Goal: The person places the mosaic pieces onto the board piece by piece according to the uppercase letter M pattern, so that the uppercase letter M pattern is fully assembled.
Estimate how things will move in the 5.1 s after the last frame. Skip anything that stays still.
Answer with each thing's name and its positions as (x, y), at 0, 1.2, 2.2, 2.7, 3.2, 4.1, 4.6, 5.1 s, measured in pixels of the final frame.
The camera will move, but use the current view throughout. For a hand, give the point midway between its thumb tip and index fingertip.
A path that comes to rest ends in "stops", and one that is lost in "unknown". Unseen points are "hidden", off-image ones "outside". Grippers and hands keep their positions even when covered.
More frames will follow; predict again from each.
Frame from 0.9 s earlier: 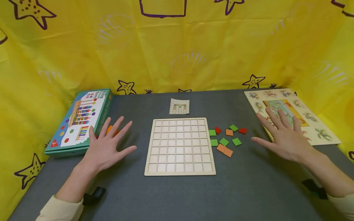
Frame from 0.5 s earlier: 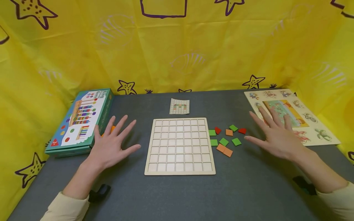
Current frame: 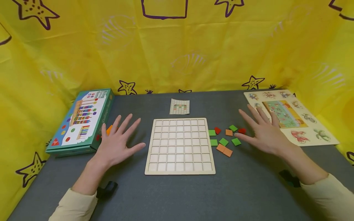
red quarter-circle tile: (218, 131) (218, 131) (218, 131) (218, 131) (218, 131) (218, 131) (212, 125) (194, 124)
right hand: (237, 123) (221, 124) (215, 129) (215, 131) (215, 132) (218, 133) (212, 129) (193, 128)

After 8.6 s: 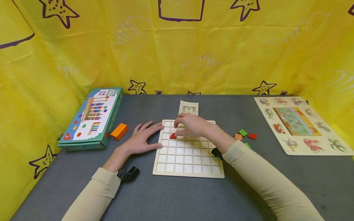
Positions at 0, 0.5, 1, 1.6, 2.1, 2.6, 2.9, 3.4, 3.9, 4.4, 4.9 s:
right hand: (173, 133) (182, 128) (194, 124) (208, 122) (219, 125) (223, 131) (223, 136) (221, 139) (220, 138) (221, 138) (219, 134)

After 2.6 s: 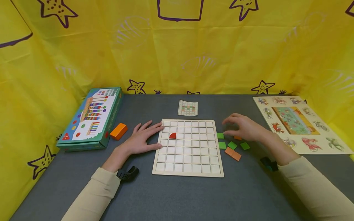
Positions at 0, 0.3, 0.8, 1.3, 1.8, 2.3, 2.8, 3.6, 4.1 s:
green square tile: (220, 136) (220, 136) (220, 136) (220, 136) (220, 135) (219, 132) (211, 130) (194, 131) (186, 134)
right hand: (222, 131) (222, 135) (220, 138) (220, 138) (220, 137) (219, 134) (210, 133) (192, 133) (185, 136)

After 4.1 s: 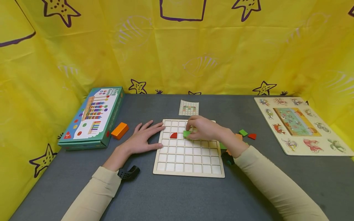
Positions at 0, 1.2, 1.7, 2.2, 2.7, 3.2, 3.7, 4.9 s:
right hand: (186, 136) (180, 137) (182, 132) (199, 129) (220, 130) (232, 132) (236, 135) (237, 136)

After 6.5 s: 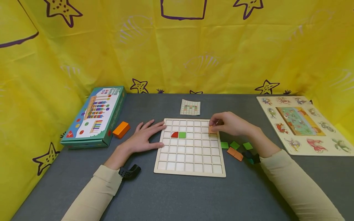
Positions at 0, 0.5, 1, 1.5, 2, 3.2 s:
orange square tile: (212, 130) (202, 129) (194, 132) (190, 134) stops
right hand: (209, 130) (198, 129) (191, 131) (187, 134) (187, 136) (197, 130)

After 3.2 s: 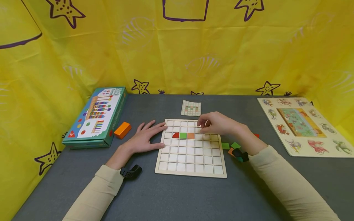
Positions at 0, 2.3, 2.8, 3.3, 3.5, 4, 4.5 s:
green square tile: (226, 146) (226, 145) (227, 144) (224, 140) (220, 139) (210, 135) (203, 135)
right hand: (198, 131) (225, 147) (226, 144) (222, 139) (218, 137) (208, 134) (202, 133)

